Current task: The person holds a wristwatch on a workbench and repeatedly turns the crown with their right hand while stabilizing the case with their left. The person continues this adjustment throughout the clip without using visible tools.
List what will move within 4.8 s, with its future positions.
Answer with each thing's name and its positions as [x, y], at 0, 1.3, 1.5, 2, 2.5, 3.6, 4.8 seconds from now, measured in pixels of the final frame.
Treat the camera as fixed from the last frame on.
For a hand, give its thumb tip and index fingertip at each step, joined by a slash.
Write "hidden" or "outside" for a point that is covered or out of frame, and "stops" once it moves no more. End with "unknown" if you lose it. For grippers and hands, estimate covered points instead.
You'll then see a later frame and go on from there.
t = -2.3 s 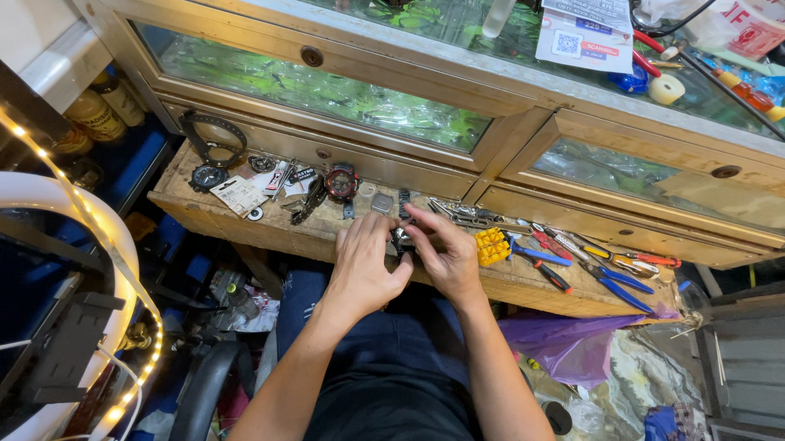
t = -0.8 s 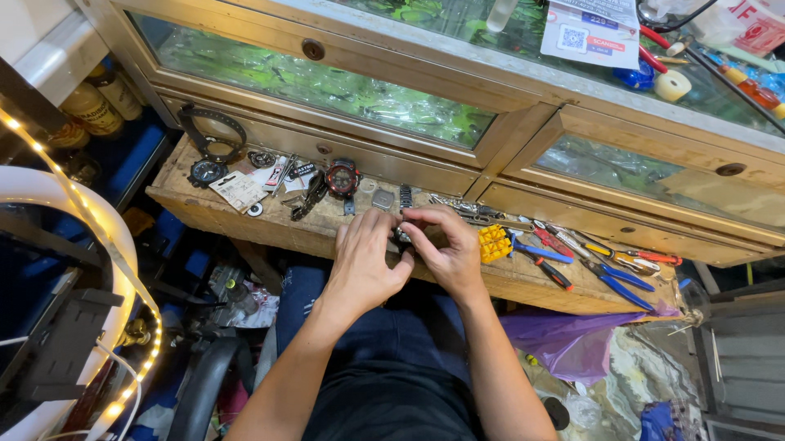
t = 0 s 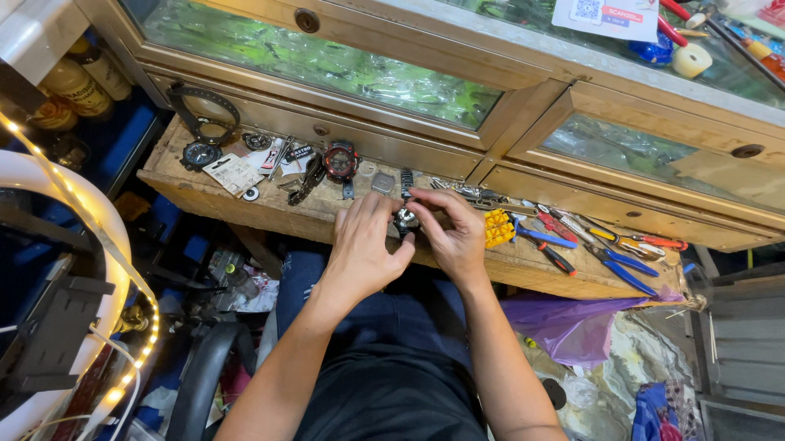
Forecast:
right hand: [408, 202]/[410, 191] [409, 210]/[416, 196] [410, 205]/[415, 192] [421, 203]/[429, 195] [417, 205]/[427, 198] [412, 207]/[417, 201] [413, 211]/[410, 198]

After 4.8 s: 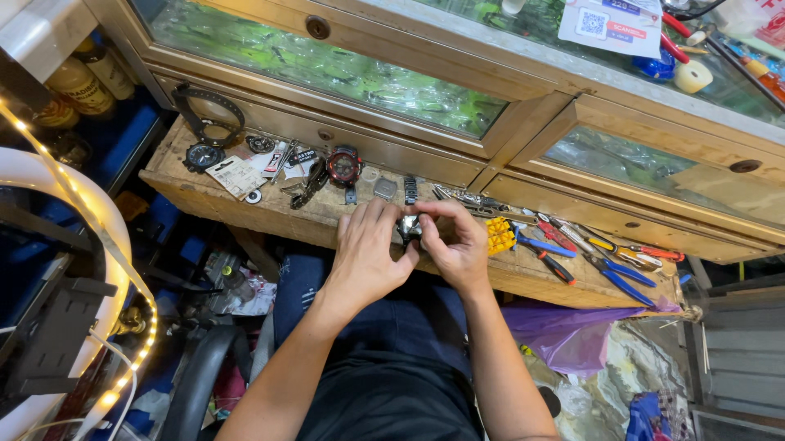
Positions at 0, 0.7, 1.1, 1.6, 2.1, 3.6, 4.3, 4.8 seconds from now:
right hand: [416, 217]/[415, 204] [419, 214]/[421, 192] [412, 214]/[417, 203] [418, 213]/[416, 201] [416, 213]/[414, 196] [418, 208]/[421, 187] stops

